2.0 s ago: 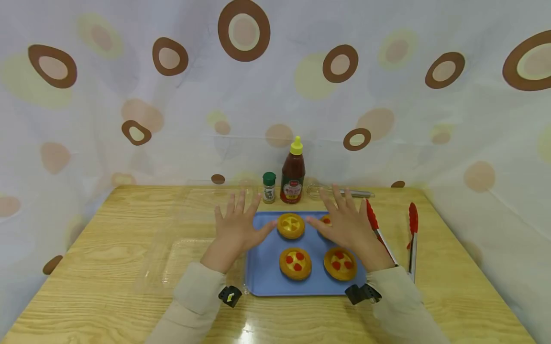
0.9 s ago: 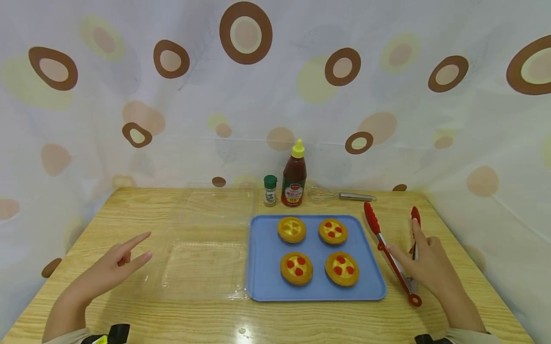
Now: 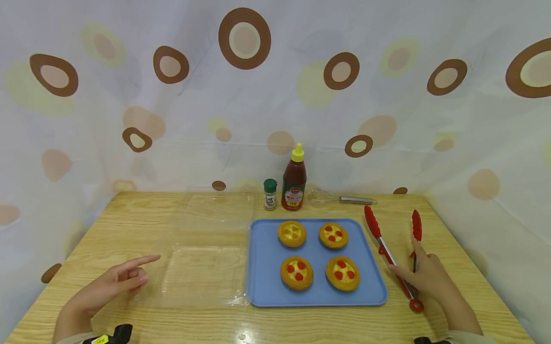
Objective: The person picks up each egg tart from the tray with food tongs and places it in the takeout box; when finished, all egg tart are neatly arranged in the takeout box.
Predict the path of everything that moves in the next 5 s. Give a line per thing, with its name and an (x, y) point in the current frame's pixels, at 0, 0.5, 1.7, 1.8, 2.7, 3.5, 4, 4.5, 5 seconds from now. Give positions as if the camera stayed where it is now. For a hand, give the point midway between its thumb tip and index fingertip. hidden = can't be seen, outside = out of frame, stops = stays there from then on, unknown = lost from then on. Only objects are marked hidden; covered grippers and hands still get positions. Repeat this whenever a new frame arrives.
red-tipped metal tongs: (386, 250) (385, 251) (386, 242) (384, 241) (344, 245) (320, 253) stops
right hand: (403, 248) (401, 251) (406, 244) (405, 243) (371, 238) (342, 242) (338, 244) stops

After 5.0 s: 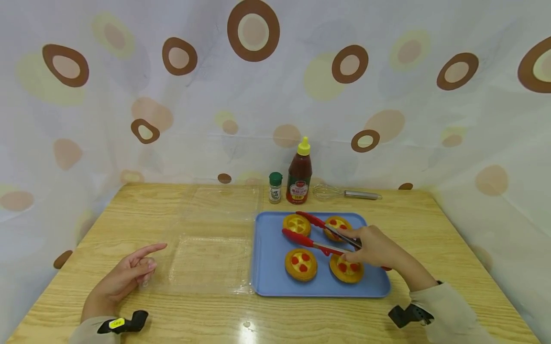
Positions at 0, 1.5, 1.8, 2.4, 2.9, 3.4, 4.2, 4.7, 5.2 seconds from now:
red-tipped metal tongs: (322, 247) (273, 246) (255, 252) (231, 253) (222, 257) (222, 261) (232, 257) (255, 253) (287, 249)
egg tart with yellow topping: (296, 226) (237, 222) (219, 231) (200, 238) (196, 244) stops
right hand: (343, 241) (299, 239) (280, 242) (255, 242) (246, 244) (245, 246) (260, 242) (282, 238) (313, 236)

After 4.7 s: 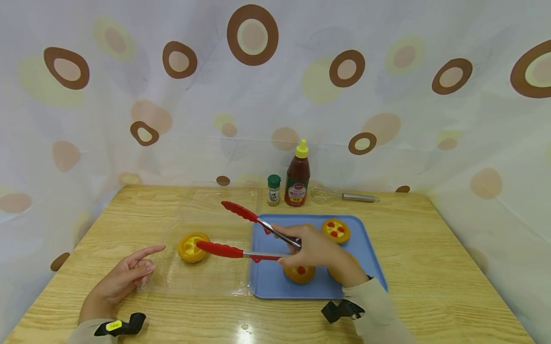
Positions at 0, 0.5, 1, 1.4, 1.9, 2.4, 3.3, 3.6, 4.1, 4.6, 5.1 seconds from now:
red-tipped metal tongs: (253, 255) (285, 251) (320, 247) (341, 248) (356, 244) (361, 246) (365, 251) (365, 250) (365, 251) (364, 246) (354, 245)
egg tart with red topping: (336, 230) (336, 230) (336, 230) (336, 230) (336, 230) (336, 230) (336, 230) (335, 229) (336, 229) (332, 224) (321, 223)
right hand: (280, 240) (311, 238) (345, 238) (365, 240) (379, 239) (385, 240) (387, 243) (386, 244) (386, 246) (385, 243) (376, 242)

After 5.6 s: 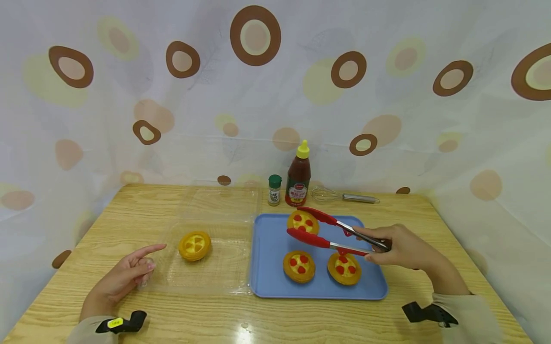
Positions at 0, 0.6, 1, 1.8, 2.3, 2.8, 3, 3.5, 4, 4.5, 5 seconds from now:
red-tipped metal tongs: (339, 247) (312, 248) (282, 249) (257, 253) (255, 253) (254, 254) (255, 255) (258, 258) (276, 264) (303, 272) (327, 283)
egg tart with red topping: (303, 224) (274, 226) (245, 233) (225, 241) (225, 242) (226, 245) stops
right hand: (362, 241) (334, 240) (305, 240) (278, 242) (275, 240) (274, 239) (274, 239) (282, 242) (301, 247) (328, 252) (350, 264)

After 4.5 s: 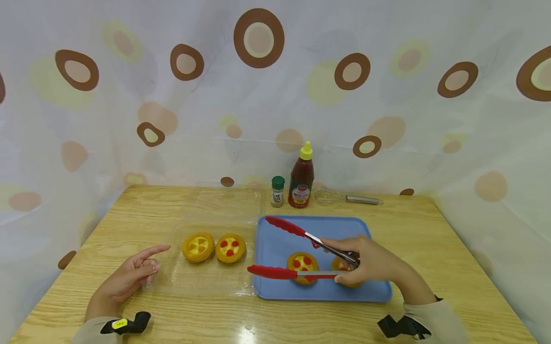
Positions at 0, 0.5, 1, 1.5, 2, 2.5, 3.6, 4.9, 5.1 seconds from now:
red-tipped metal tongs: (307, 274) (332, 286) (337, 287) (341, 285) (340, 283) (338, 280) (301, 270) (234, 274) (231, 274)
egg tart with red topping: (303, 267) (303, 267) (303, 267) (303, 267) (303, 266) (301, 262) (260, 252) (197, 266) (195, 266)
right hand: (332, 255) (354, 267) (357, 269) (359, 268) (358, 269) (358, 268) (324, 257) (258, 259) (255, 259)

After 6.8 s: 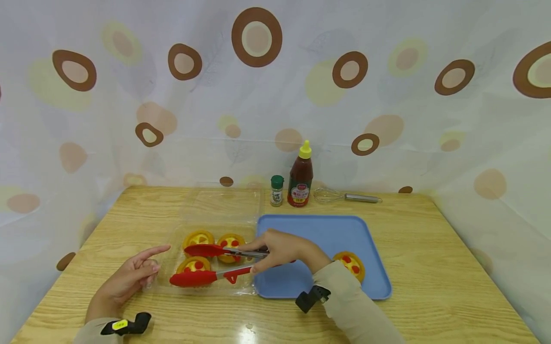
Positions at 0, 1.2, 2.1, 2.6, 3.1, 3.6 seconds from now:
red-tipped metal tongs: (226, 273) (272, 273) (342, 274) (361, 280) (372, 290) (377, 291)
right hand: (251, 257) (297, 257) (365, 263) (385, 269) (397, 279) (401, 281)

